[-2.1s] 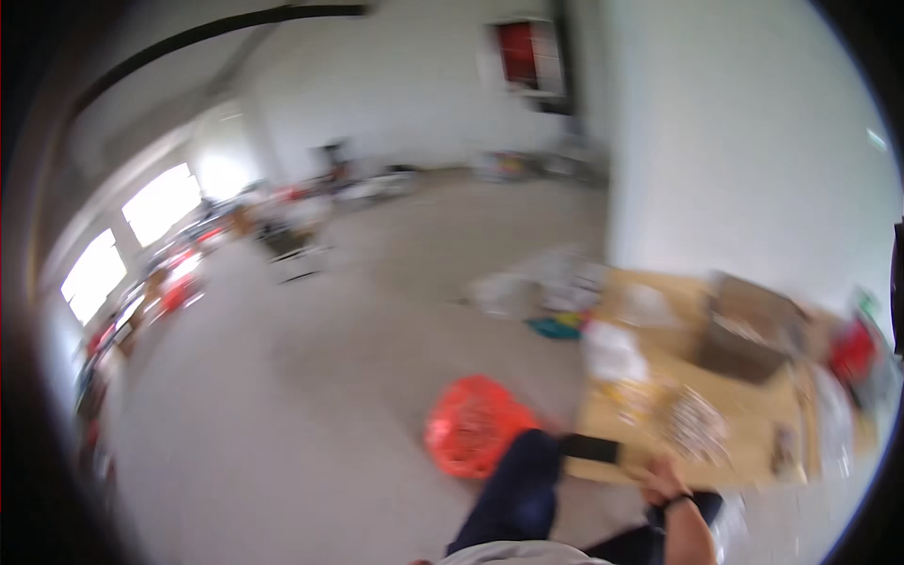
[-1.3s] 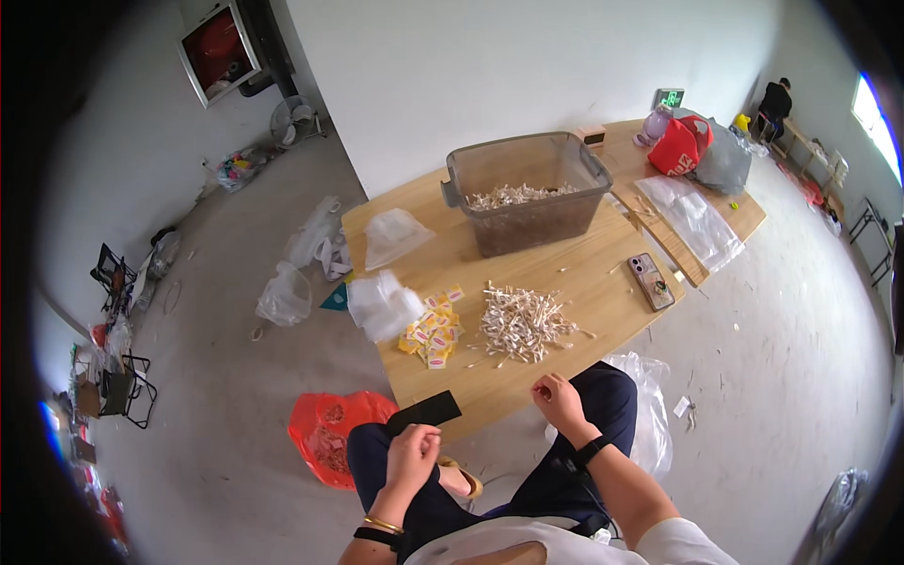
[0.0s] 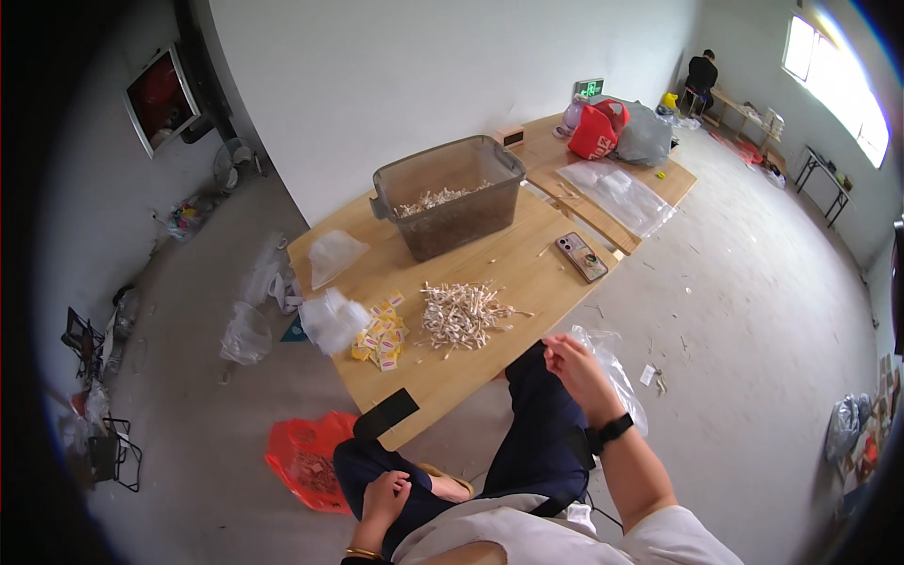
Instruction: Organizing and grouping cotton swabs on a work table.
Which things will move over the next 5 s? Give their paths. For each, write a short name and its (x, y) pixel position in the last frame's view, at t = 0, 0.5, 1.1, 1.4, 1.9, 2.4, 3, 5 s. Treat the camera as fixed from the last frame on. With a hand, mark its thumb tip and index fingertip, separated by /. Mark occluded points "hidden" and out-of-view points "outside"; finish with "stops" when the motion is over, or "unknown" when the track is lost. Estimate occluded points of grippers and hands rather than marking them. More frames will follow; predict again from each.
pile of cotton swabs: (463, 315) (463, 315) (465, 310) (461, 310) (460, 289) stops
left hand: (408, 484)/(405, 476) (439, 432)/(429, 411) (447, 359)/(418, 309) (449, 350)/(426, 302) (437, 298)/(431, 289) (420, 294)/(406, 297) (435, 366)/(419, 349) (295, 466)/(301, 473)
right hand: (552, 337)/(548, 341) (509, 360)/(502, 361) (502, 335)/(515, 307) (489, 336)/(499, 309) (479, 292)/(487, 292) (492, 293)/(502, 285) (495, 326)/(496, 316) (431, 421)/(427, 419)

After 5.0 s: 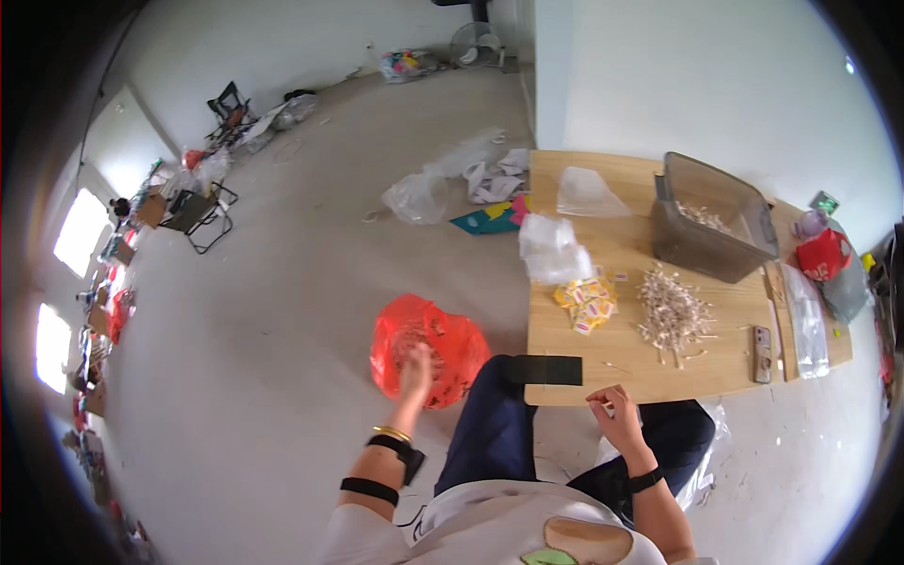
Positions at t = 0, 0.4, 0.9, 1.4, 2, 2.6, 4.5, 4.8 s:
small bunch of cotton swabs: hidden hidden hidden (634, 333) (628, 361) (612, 361) (615, 351) (615, 351)
single cotton swab: hidden hidden hidden hidden hidden hidden (604, 390) (588, 407)
left hand: (411, 354)/(407, 360) (539, 380)/(539, 352) (606, 411)/(614, 373) (603, 415)/(613, 379) (606, 390)/(610, 353) (589, 379)/(593, 358) (596, 386)/(590, 387) (579, 409)/(581, 396)
right hand: (579, 404)/(578, 400) (627, 403)/(631, 401) (628, 347)/(637, 332) (625, 333)/(637, 330) (640, 377)/(649, 363) (635, 374)/(640, 365) (605, 400)/(603, 399) (599, 407)/(602, 404)

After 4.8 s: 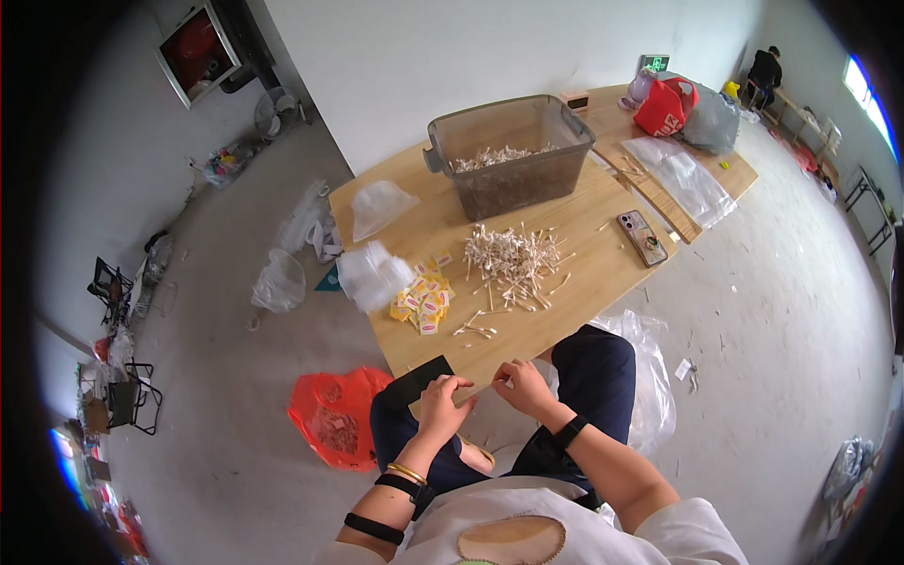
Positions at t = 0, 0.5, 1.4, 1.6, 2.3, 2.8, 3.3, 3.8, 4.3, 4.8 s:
small bunch of cotton swabs: (475, 328) (475, 328) (475, 328) (475, 328) (475, 328) (475, 328) (469, 333) (475, 331) (404, 403) hidden
single cotton swab: (476, 393) (463, 361) (468, 375) stops
left hand: (474, 398)/(467, 386) (465, 388)/(458, 369) (465, 384)/(457, 363) (465, 381)/(457, 357) (467, 367)/(460, 350) (465, 382)/(459, 364) (460, 386)/(454, 368) (447, 398)/(438, 383) (410, 380)/(428, 376) (305, 427)/(323, 422)
right hand: (494, 384)/(497, 380) (499, 334)/(500, 323) (493, 339)/(492, 332) (506, 334)/(504, 326) (521, 325)/(525, 324) (506, 345)/(506, 325) (485, 338)/(483, 328) (488, 329)/(486, 320) (420, 403)/(414, 392) (449, 380)/(448, 375)

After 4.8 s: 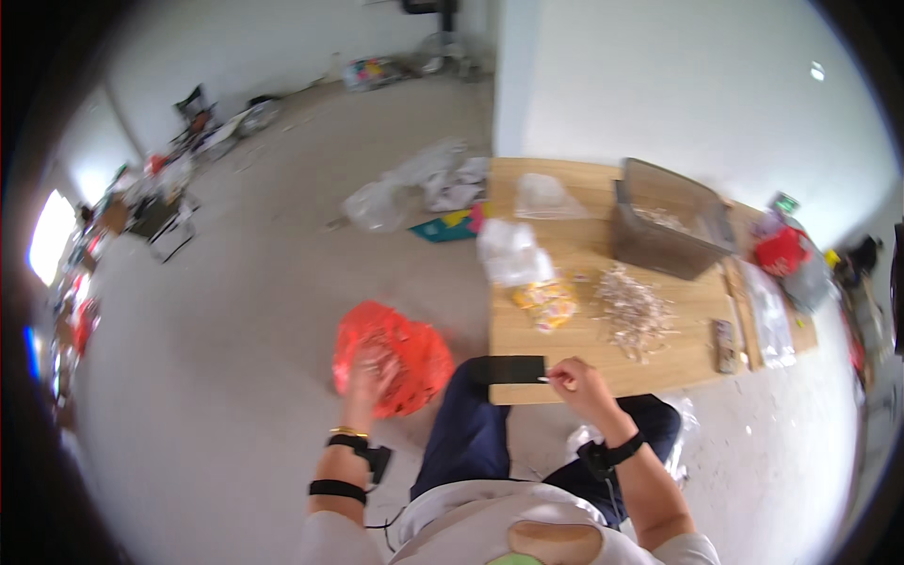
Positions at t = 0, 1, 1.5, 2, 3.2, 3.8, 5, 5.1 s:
large handful of cotton swabs: hidden hidden hidden hidden hidden (669, 252) (678, 235) (687, 223)
left hand: (357, 350)/(372, 354) (535, 349)/(536, 338) (533, 355)/(535, 345) (533, 360)/(536, 349) stops
right hand: (548, 381)/(549, 376) (705, 310)/(704, 309) (693, 249)/(691, 251) (670, 227)/(658, 217) (674, 273)/(683, 272) (666, 255)/(685, 250) (694, 242)/(695, 227) (697, 233)/(695, 222)

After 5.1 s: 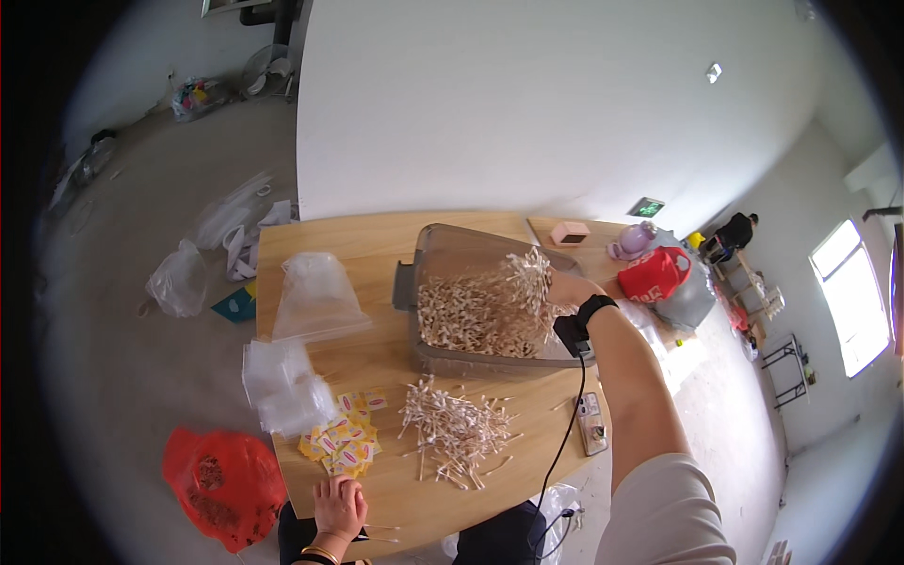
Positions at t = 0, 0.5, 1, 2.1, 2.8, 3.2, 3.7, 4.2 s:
pile of cotton swabs: (456, 428) (456, 428) (456, 428) (456, 428) (456, 428) (456, 428) (450, 413) (451, 392)
large handful of cotton swabs: (527, 280) (559, 313) (467, 407) hidden hidden hidden hidden hidden
right hand: (541, 293)/(538, 274) (578, 330)/(563, 310) (467, 418)/(470, 391) (520, 332)/(507, 342) (492, 336)/(491, 339) (519, 361)/(513, 361) (432, 460)/(455, 403) (474, 406)/(497, 358)

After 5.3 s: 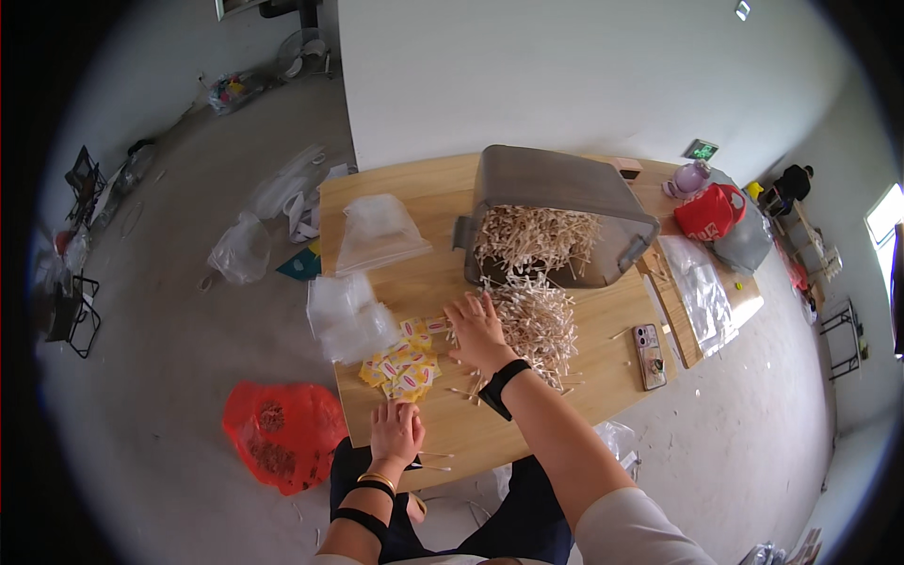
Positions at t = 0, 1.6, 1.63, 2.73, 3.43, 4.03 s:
pile of cotton swabs: (528, 329) (530, 308) (532, 308) (524, 337) stops
left hand: (416, 421)/(414, 413) (415, 421)/(414, 411) (416, 421)/(414, 411) (414, 419)/(412, 411) (416, 416)/(413, 409) (432, 415)/(430, 399)
right hand: (456, 345)/(452, 307) (554, 323)/(565, 299) (556, 321)/(568, 298) (556, 392)/(559, 382) (501, 433)/(499, 430) (514, 412)/(509, 400)

